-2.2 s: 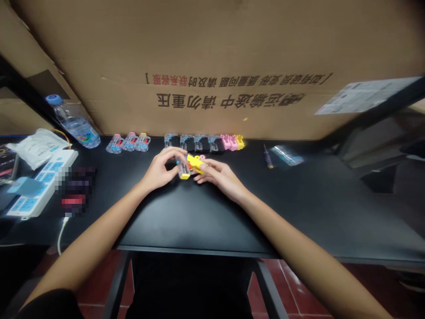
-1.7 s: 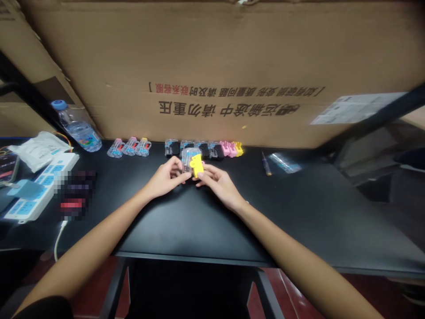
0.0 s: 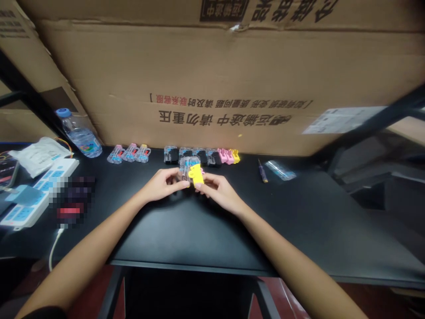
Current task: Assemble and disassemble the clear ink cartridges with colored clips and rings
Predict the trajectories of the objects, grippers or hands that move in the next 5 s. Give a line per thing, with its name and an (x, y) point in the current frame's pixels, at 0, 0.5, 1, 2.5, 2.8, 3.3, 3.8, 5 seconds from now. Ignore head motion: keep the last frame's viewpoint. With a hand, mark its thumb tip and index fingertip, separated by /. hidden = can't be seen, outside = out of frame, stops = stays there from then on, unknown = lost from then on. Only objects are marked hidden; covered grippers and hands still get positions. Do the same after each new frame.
clear cartridge with yellow cap: (188, 168) (185, 168) (179, 161) (200, 153) stops
yellow plastic clip: (196, 175) (193, 174) (187, 166) (209, 157) stops
clear cartridge with yellow cap: (143, 154) (143, 154) (143, 154) (143, 154) (143, 154) (143, 154) (143, 154) (152, 173)
left hand: (189, 183)/(184, 183) (192, 185)/(189, 185) (186, 176)/(182, 180) (185, 173)/(186, 183) (185, 178)/(185, 185) (148, 154)/(148, 149) (146, 156)/(144, 148) (157, 165)/(150, 172)
right hand: (195, 182)/(196, 185) (196, 181)/(194, 188) (201, 177)/(202, 165) (214, 162)/(213, 165) (212, 164)/(210, 163) (217, 163)/(212, 159) (240, 160)/(237, 153) (238, 166)/(241, 166)

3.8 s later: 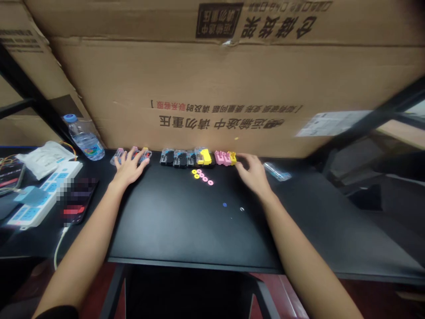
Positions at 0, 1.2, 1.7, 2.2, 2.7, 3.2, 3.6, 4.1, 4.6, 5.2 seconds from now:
clear cartridge with yellow cap: (144, 157) (153, 174) stops
yellow plastic clip: (233, 159) (236, 164) (239, 156) (192, 174) (184, 182) (181, 182) (185, 188) (187, 188) (186, 185) (189, 179)
small yellow ring: (197, 176) (197, 176) (197, 176) (195, 179) (194, 182) (192, 185) (191, 183) (192, 182) (193, 181) hidden
left hand: (147, 159)/(145, 151) (157, 167)/(151, 174) (150, 161)/(145, 154) (188, 185)/(185, 159) (189, 194)/(189, 173) (187, 192)/(187, 174) (191, 202)/(196, 180) (191, 202)/(198, 176) (193, 199)/(194, 176) (192, 192)/(193, 168)
right hand: (238, 162)/(235, 155) (235, 168)/(239, 168) (240, 160)/(245, 156) (197, 178)/(200, 174) (198, 181)/(193, 176) (194, 186)/(188, 184) (190, 183)/(191, 182) (191, 183)/(195, 177) (196, 182)/(193, 178) (191, 186)/(192, 183)

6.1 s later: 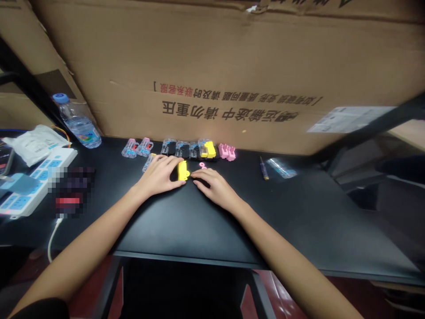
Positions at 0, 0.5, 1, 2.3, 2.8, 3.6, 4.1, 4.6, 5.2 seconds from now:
clear cartridge with yellow cap: (149, 164) (149, 164) (149, 164) (149, 164) (159, 169) (174, 177) (181, 175) stops
yellow plastic clip: (183, 171) (183, 171) (187, 176) (191, 173) (198, 173) (198, 173) (201, 170) (200, 172) (197, 176)
left hand: (185, 181)/(185, 162) (185, 181)/(185, 162) (188, 186)/(193, 168) (192, 187)/(194, 161) (176, 161)/(174, 155) (181, 177)/(169, 177) (187, 184)/(182, 176) (187, 185)/(186, 180) (185, 185)/(185, 180)
right hand: (196, 181)/(188, 178) (197, 182)/(188, 180) (190, 181)/(189, 180) (195, 176)/(189, 172) (193, 177)/(191, 172) (193, 178)/(191, 173) (195, 176)/(195, 169) (197, 179)/(195, 170) (194, 183)/(192, 175)

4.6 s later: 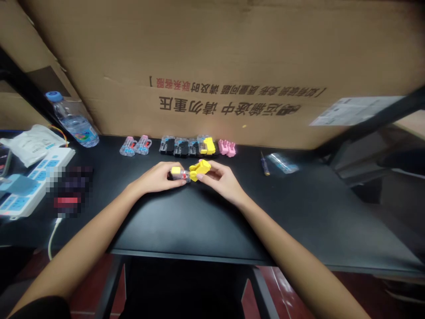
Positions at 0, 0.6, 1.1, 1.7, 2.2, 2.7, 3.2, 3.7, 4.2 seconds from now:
clear cartridge with yellow cap: (179, 175) (180, 172) (181, 171) (181, 170) (183, 171) (192, 176) (188, 159) (189, 158) (184, 159)
left hand: (186, 182)/(185, 178) (185, 183)/(185, 178) (185, 181)/(185, 173) (186, 182)/(186, 171) (187, 182)/(186, 172) (184, 172)/(193, 164) (188, 168)/(181, 172) (186, 166)/(185, 167) (192, 176)/(190, 176)
right hand: (197, 176)/(195, 168) (193, 181)/(192, 172) (194, 179)/(194, 173) (191, 180)/(194, 175) (190, 181)/(194, 175) (201, 168)/(198, 156) (199, 171)/(194, 165) (207, 162)/(206, 163) (196, 170)/(195, 169)

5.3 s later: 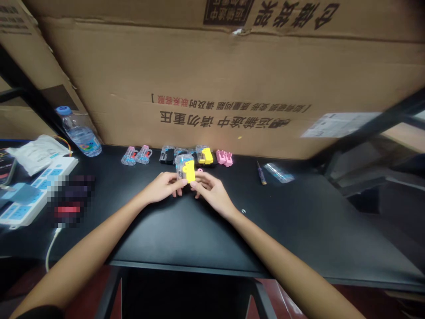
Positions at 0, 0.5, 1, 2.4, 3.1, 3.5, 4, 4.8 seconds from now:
clear cartridge with yellow cap: (183, 166) (182, 161) (186, 154) stops
yellow plastic clip: (190, 172) (189, 163) (192, 155) stops
clear cartridge with pink cap: (143, 155) (143, 155) (143, 155) (152, 171) (153, 175) stops
pink plastic clip: (228, 159) (228, 159) (228, 159) (236, 167) (190, 184) (185, 188) (186, 187) (190, 191)
small pink ring: hidden hidden hidden (212, 182) (211, 182) (210, 182) (200, 193) (195, 186)
left hand: (189, 181)/(184, 189) (185, 175)/(185, 178) (185, 179)/(185, 181) (156, 164)/(149, 172) (194, 197)/(192, 176) (189, 202)/(188, 178) (185, 196)/(190, 179) (190, 201)/(196, 183)
right hand: (190, 184)/(189, 177) (189, 180)/(187, 168) (193, 172)/(189, 164) (235, 168)/(242, 170) (192, 184)/(196, 180) (210, 181)/(213, 182) (198, 191)/(200, 193) (191, 186)/(195, 182)

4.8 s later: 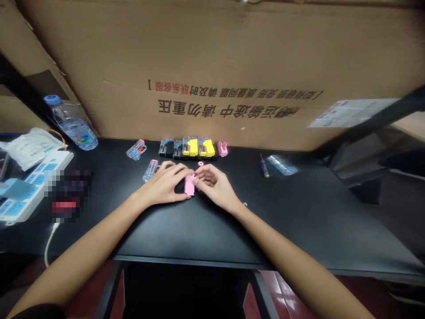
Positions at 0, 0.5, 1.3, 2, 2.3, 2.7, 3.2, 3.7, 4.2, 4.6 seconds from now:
pink plastic clip: (190, 184) (189, 181) (189, 176) (183, 177) (185, 179) (187, 181) stops
small pink ring: hidden hidden hidden (204, 176) (191, 182) stops
left hand: (190, 194)/(197, 176) (192, 194)/(193, 174) (191, 189)/(191, 166) (187, 188)/(186, 168) (188, 190)/(189, 169) (189, 191)/(192, 172) stops
right hand: (191, 180)/(195, 175) (198, 180)/(192, 176) (201, 171)/(198, 178) (203, 176)/(202, 178) (190, 182)/(189, 183) (189, 184)/(189, 185) (189, 184)/(191, 183) (190, 184)/(191, 185) (190, 182)/(192, 178) (199, 175)/(197, 167)

